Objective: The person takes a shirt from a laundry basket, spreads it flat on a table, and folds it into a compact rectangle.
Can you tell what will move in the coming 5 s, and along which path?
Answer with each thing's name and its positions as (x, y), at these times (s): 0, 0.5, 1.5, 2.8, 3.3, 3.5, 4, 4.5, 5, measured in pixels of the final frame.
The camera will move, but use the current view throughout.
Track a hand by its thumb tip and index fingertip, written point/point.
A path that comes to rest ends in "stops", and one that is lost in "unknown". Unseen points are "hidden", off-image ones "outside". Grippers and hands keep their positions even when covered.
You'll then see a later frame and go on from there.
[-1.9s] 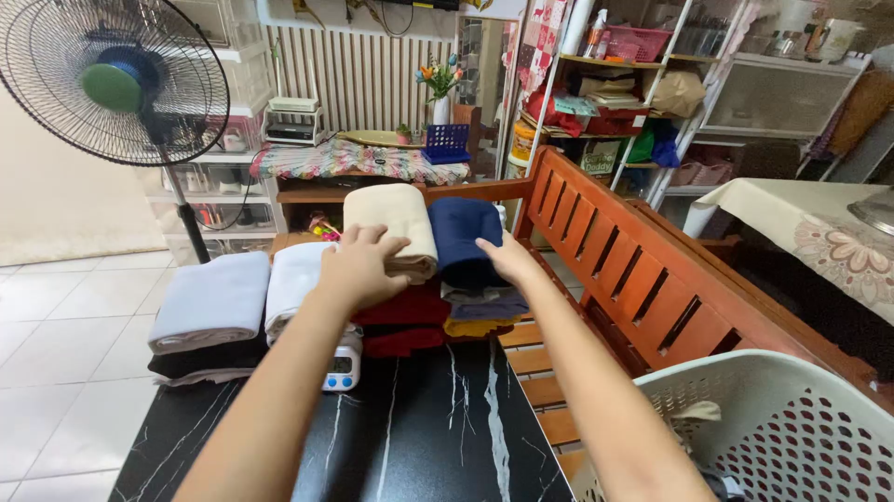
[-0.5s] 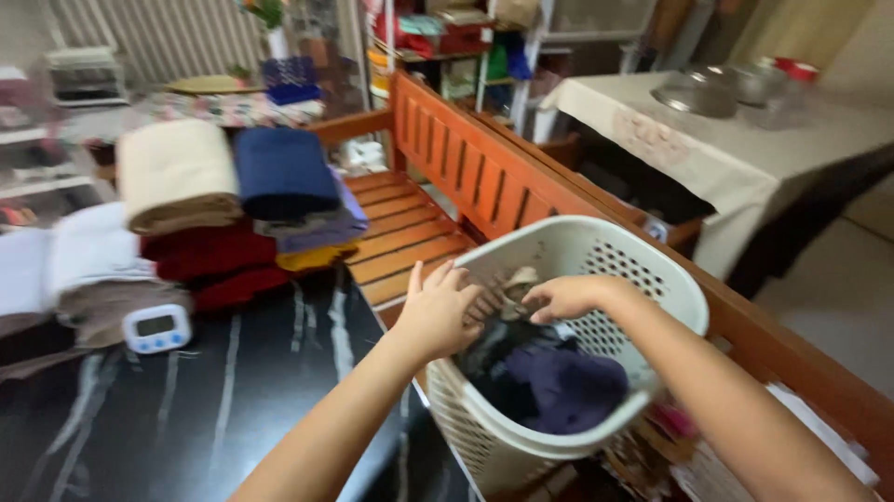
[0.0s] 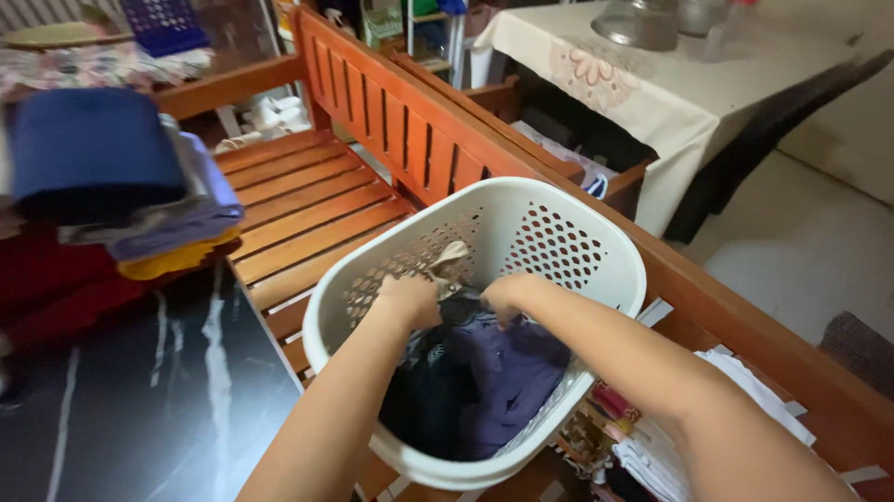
dark purple T-shirt with white dragon print: (514, 376) (503, 373) (410, 246) outside outside hidden outside outside outside
left hand: (434, 319)/(428, 301) (443, 354)/(441, 338) (329, 181)/(350, 167) outside outside outside outside outside outside
right hand: (503, 330)/(483, 305) (543, 377)/(536, 361) (516, 154)/(489, 147) outside outside outside outside (272, 382)/(237, 408) outside

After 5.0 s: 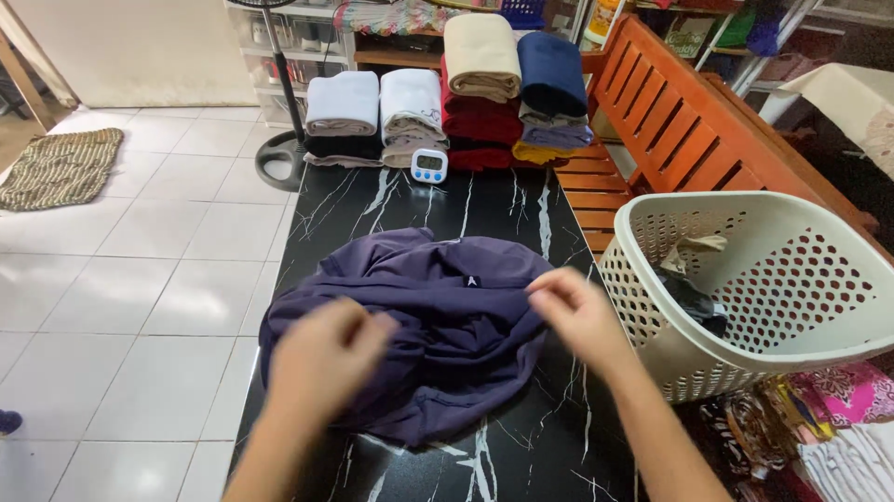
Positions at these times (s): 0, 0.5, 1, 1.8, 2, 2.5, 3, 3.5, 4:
dark purple T-shirt with white dragon print: (416, 332) (422, 340) (430, 333) (434, 341) (444, 335) (430, 361) (415, 329) (410, 356) (393, 352)
left hand: (392, 323)/(362, 337) (368, 306)/(358, 321) (290, 316)/(290, 338) (366, 247)/(380, 244) (324, 227)/(341, 225) (398, 257)/(392, 240) (360, 234)/(365, 245) (376, 236)/(368, 213) (424, 286)/(438, 321)
right hand: (535, 302)/(532, 291) (459, 318)/(460, 311) (581, 376)/(581, 372) (555, 240)/(542, 235) (595, 241)/(582, 231) (496, 295)/(494, 279) (555, 227)/(549, 223) (528, 251)/(521, 238) (454, 299)/(452, 289)

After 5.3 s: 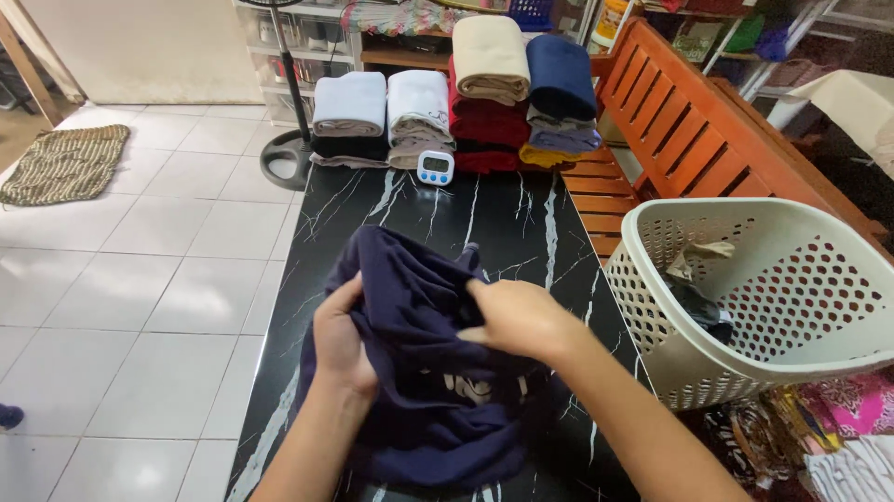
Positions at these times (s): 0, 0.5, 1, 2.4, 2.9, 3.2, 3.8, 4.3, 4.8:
dark purple T-shirt with white dragon print: (419, 363) (432, 363) (439, 366) (483, 350) (472, 345) (438, 298) (447, 325) (460, 322) (460, 334)
left hand: (365, 272)/(389, 263) (384, 283)/(410, 280) (384, 277)/(425, 280) (370, 330)/(368, 328) (428, 386)/(394, 376) (296, 297)/(298, 293) (363, 336)/(350, 325) (390, 282)/(405, 281) (426, 317)/(400, 307)
right hand: (466, 343)/(481, 308) (455, 269)/(441, 256) (474, 259)/(461, 262) (679, 155)/(662, 161) (475, 374)/(485, 324) (580, 246)/(584, 233) (512, 317)/(531, 294) (565, 228)/(539, 228) (587, 262)/(552, 229)

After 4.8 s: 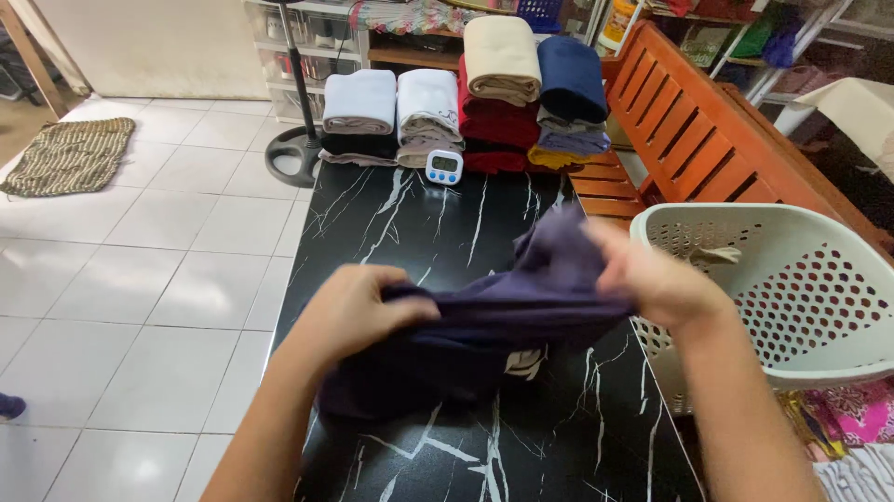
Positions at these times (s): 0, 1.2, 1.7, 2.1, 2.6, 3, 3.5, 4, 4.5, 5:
dark purple T-shirt with white dragon print: (468, 328) (442, 317) (437, 326) (446, 326) (457, 344) (453, 340) (450, 333) (449, 333) (448, 342) (470, 336)
left hand: (434, 310)/(409, 301) (458, 329)/(443, 330) (393, 293)/(399, 290) (328, 283)/(337, 260) (452, 311)/(449, 220) (377, 344)/(380, 319) (477, 358)/(482, 319) (466, 368)/(483, 344) (313, 325)/(309, 317) (352, 366)/(343, 364)
right hand: (595, 259)/(560, 227) (522, 248)/(477, 261) (524, 261)/(516, 232) (600, 243)/(598, 210) (505, 279)/(492, 263) (649, 295)/(641, 259) (538, 292)/(555, 312) (534, 289)/(531, 248) (541, 294)/(525, 277) (624, 279)/(608, 252)

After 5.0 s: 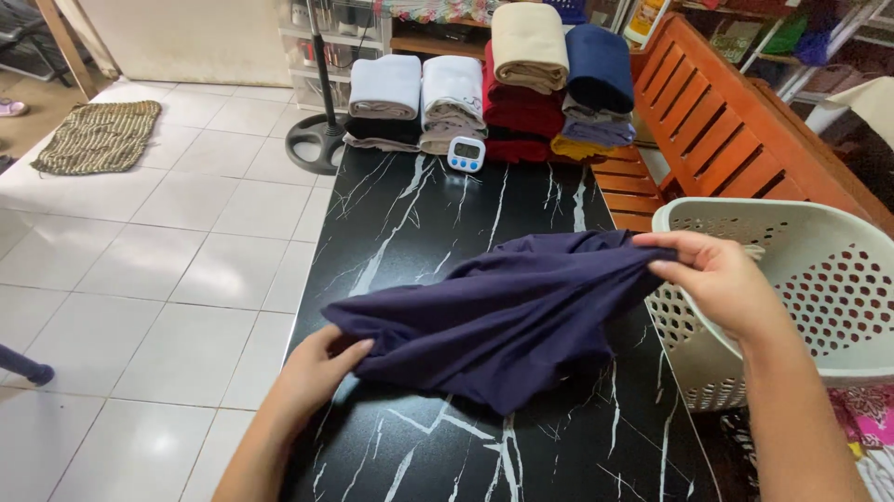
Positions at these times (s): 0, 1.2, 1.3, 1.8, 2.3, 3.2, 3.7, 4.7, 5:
dark purple T-shirt with white dragon print: (489, 321) (516, 306) (516, 306) (505, 284) (498, 317) (561, 68) (486, 270) (469, 303) (470, 349)
left hand: (371, 344)/(362, 342) (387, 255)/(352, 270) (407, 282)/(365, 289) (249, 184)/(265, 189) (200, 235)/(223, 222) outside (218, 330)/(225, 326) (240, 389)/(237, 369) (207, 467)/(212, 451)
right hand: (648, 271)/(632, 244) (702, 236)/(692, 239) (700, 236)/(690, 238) (766, 229)/(755, 234) (707, 334)/(702, 307) outside (784, 397)/(738, 365) (668, 436)/(669, 418) outside

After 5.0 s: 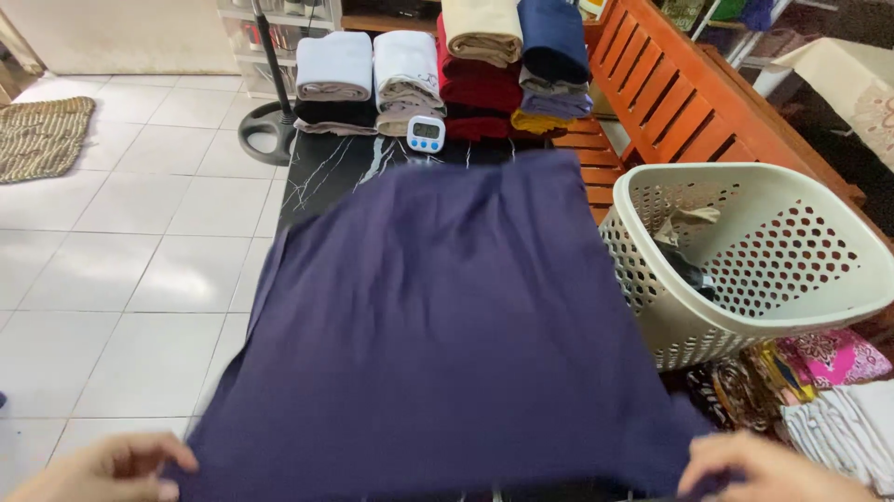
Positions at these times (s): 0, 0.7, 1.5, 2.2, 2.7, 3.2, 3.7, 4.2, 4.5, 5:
dark purple T-shirt with white dragon print: (440, 335) (455, 344) (453, 359) (457, 360) (447, 368) (454, 366) (456, 373) (444, 362) (438, 334) (437, 313)
left hand: (175, 482)/(180, 465) (375, 248)/(362, 226) (244, 340)/(242, 347) (321, 305)/(309, 300) (250, 280)/(256, 287) (369, 379)/(374, 374) (353, 334)/(333, 338) (218, 229)/(215, 233) (151, 157)/(143, 155) (154, 212)/(155, 207)
right hand: (708, 491)/(686, 470) (553, 224)/(520, 191) (606, 369)/(602, 340) (606, 245)/(607, 212) (672, 323)/(689, 315) (569, 329)/(594, 332) (563, 331)/(588, 315) (621, 279)/(626, 279) (653, 196)/(655, 208) (669, 148)/(664, 141)

